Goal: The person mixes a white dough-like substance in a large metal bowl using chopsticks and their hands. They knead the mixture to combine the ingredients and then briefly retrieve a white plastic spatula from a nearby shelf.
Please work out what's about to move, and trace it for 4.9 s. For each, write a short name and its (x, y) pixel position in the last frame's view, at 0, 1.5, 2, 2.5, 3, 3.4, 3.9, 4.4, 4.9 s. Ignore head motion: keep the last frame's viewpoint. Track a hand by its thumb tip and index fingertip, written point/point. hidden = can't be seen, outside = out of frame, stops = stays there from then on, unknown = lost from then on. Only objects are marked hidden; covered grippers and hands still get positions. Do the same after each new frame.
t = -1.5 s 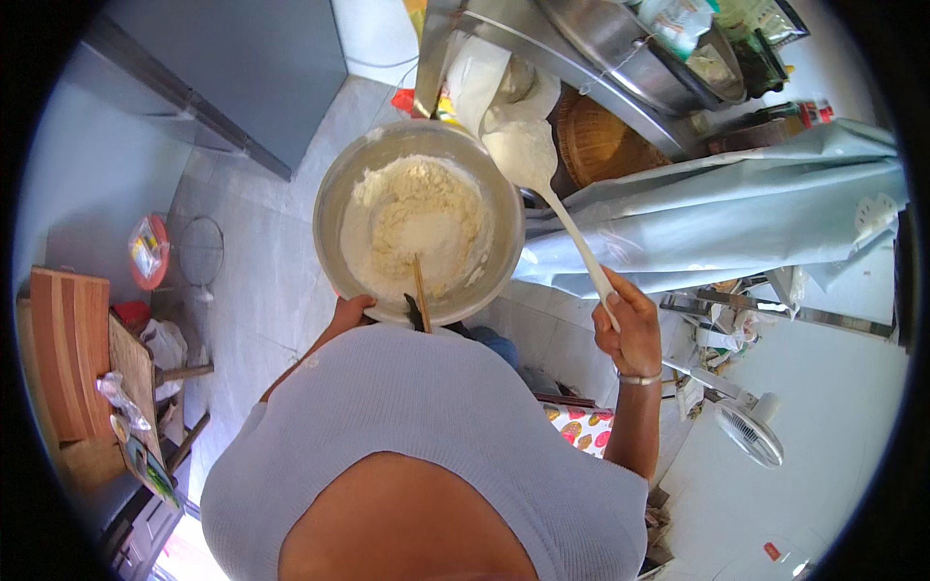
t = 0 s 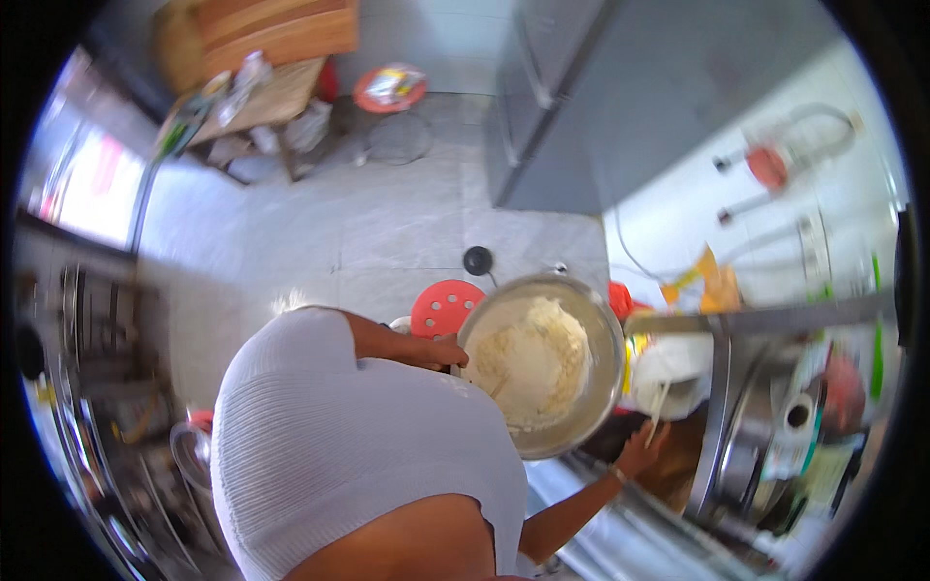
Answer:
large metal bowl: (541, 366) (306, 117) (278, 88) (282, 82) (275, 74) stops
wooden chopsticks: (496, 391) (296, 163) (280, 115) (286, 102) (294, 63) (283, 97) (308, 74) (306, 77) (294, 59)
white flour dough: (532, 365) (308, 117) (281, 85) (282, 79) (275, 74) (284, 79) (288, 81) (290, 82) (282, 79)
left hand: (462, 361)/(459, 352) (260, 162)/(264, 160) (251, 132)/(253, 136) (246, 111)/(256, 122) (238, 95)/(237, 108) stops
right hand: (648, 426)/(664, 421) (384, 100)/(383, 113) (328, 51)/(332, 59) (282, 108)/(289, 106) (301, 57)/(306, 59) (287, 93)/(292, 97) (311, 70)/(315, 74) (309, 74)/(314, 77) (299, 55)/(303, 57)

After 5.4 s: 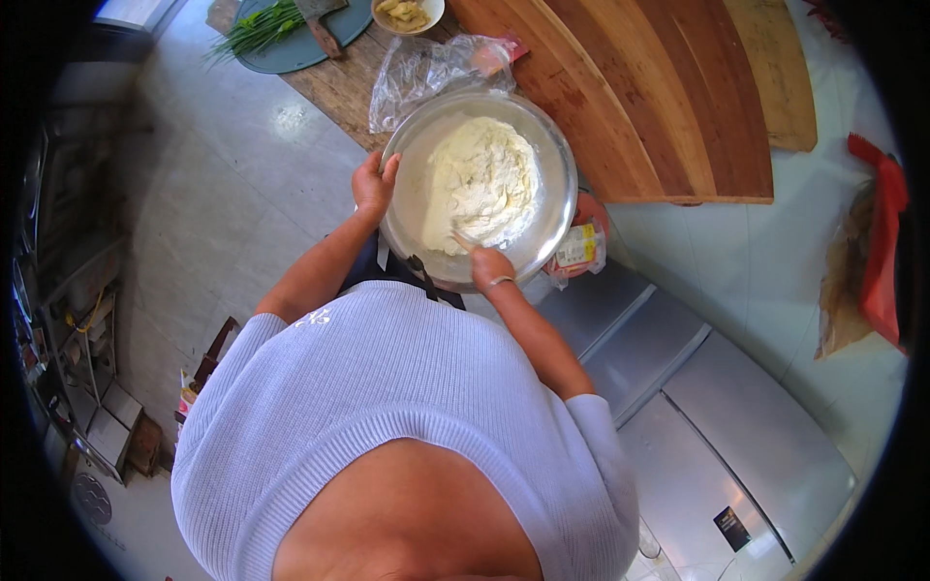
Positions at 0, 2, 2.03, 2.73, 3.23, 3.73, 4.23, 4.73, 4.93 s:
wooden chopsticks: (465, 241) (519, 203) (522, 212) (526, 224) (505, 206) (513, 207) (507, 218) (518, 156) (540, 209)
right hand: (479, 258)/(478, 256) (525, 215)/(524, 218) (527, 225)/(525, 227) (524, 232)/(523, 234) (506, 222)/(506, 225) (509, 221)/(512, 227) (503, 233)/(502, 238) (526, 169)/(525, 171) (548, 218)/(548, 220)

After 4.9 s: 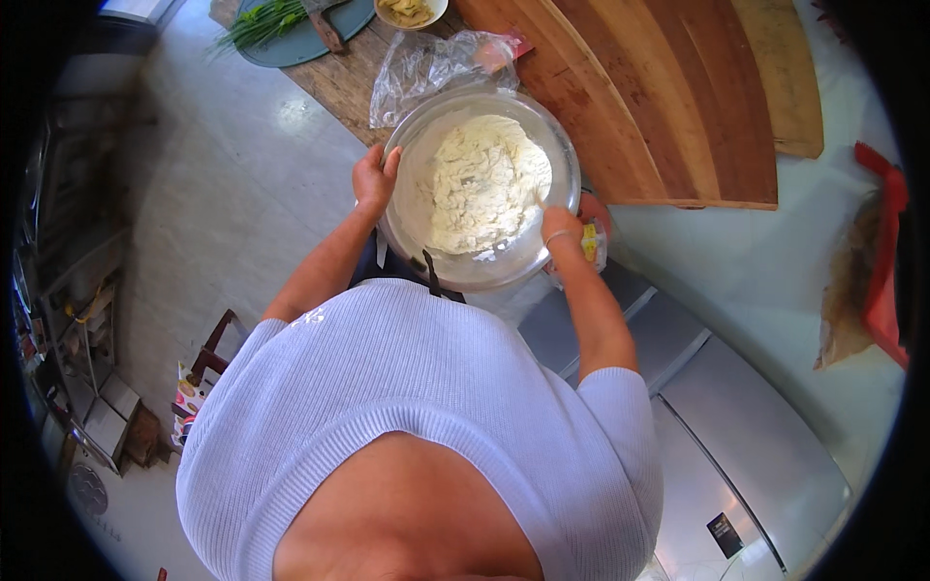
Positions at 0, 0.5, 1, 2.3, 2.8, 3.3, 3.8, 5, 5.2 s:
wooden chopsticks: (541, 206) (455, 251) (486, 177) (551, 157) (459, 240) (522, 200) (457, 165) (533, 220) (474, 246)
right hand: (548, 215)/(549, 217) (460, 262)/(465, 266) (481, 182)/(480, 195) (559, 163)/(559, 166) (467, 245)/(473, 250) (518, 204)/(519, 215) (477, 186)/(474, 189) (529, 225)/(532, 233) (480, 249)/(484, 253)

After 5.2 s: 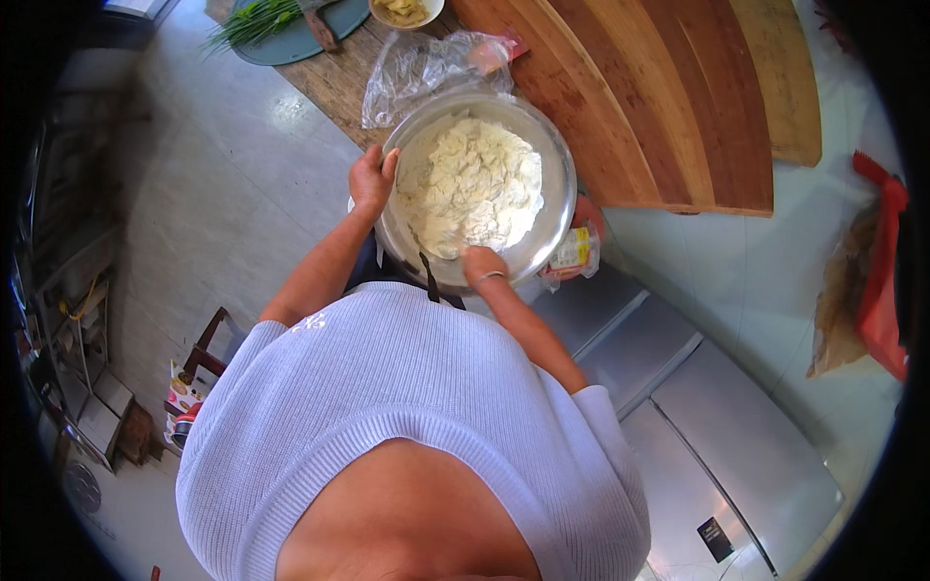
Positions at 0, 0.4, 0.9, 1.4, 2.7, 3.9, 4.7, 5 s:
wooden chopsticks: (465, 248) (506, 215) (456, 181) (527, 251) (460, 191) (515, 155) (449, 194) (534, 184)
right hand: (470, 251)/(474, 256) (503, 221)/(507, 230) (467, 188)/(472, 193) (535, 254)/(535, 258) (461, 199)/(471, 208) (529, 168)/(529, 169) (450, 208)/(454, 215) (542, 193)/(540, 197)

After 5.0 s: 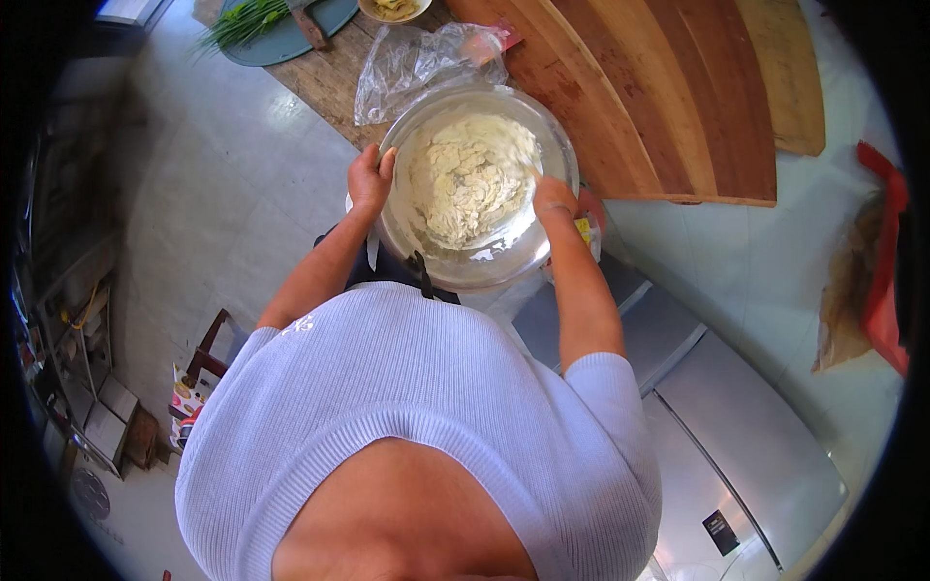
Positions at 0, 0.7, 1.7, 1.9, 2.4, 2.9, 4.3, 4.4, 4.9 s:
wooden chopsticks: (533, 177) (528, 249) (564, 163) (557, 219) (497, 135) (514, 134) (518, 228) (496, 249) (463, 174)
right hand: (542, 186)/(540, 190) (535, 252)/(543, 252) (578, 178)/(582, 181) (571, 227)/(574, 227) (511, 149)/(510, 151) (477, 143)/(478, 145) (520, 242)/(514, 227) (504, 258)/(498, 245) (457, 175)/(454, 191)

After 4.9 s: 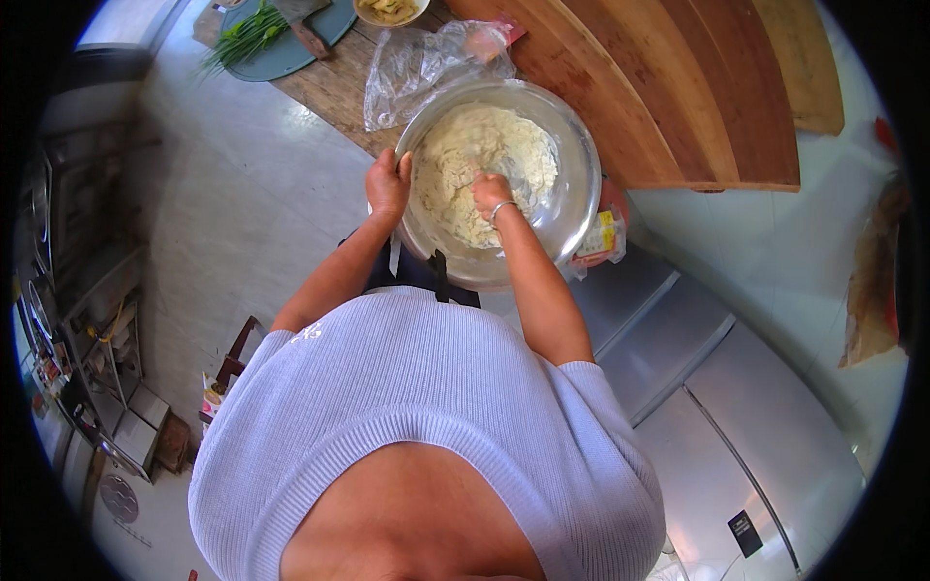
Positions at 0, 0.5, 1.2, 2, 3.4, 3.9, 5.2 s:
large metal bowl: (497, 183) (499, 183) (499, 182) (505, 185) (497, 161) (503, 182) (503, 183)
wooden chopsticks: (481, 173) (474, 172) (489, 177) (542, 159) (522, 152) (524, 235) (473, 184)
white flour dough: (485, 168) (489, 164) (492, 167) (501, 185) (491, 153) (502, 173) (488, 172)
right hand: (475, 174)/(473, 190) (468, 186)/(468, 192) (483, 185)/(484, 194) (537, 166)/(545, 171) (521, 158)/(527, 176) (520, 241)/(525, 251) (475, 188)/(480, 197)

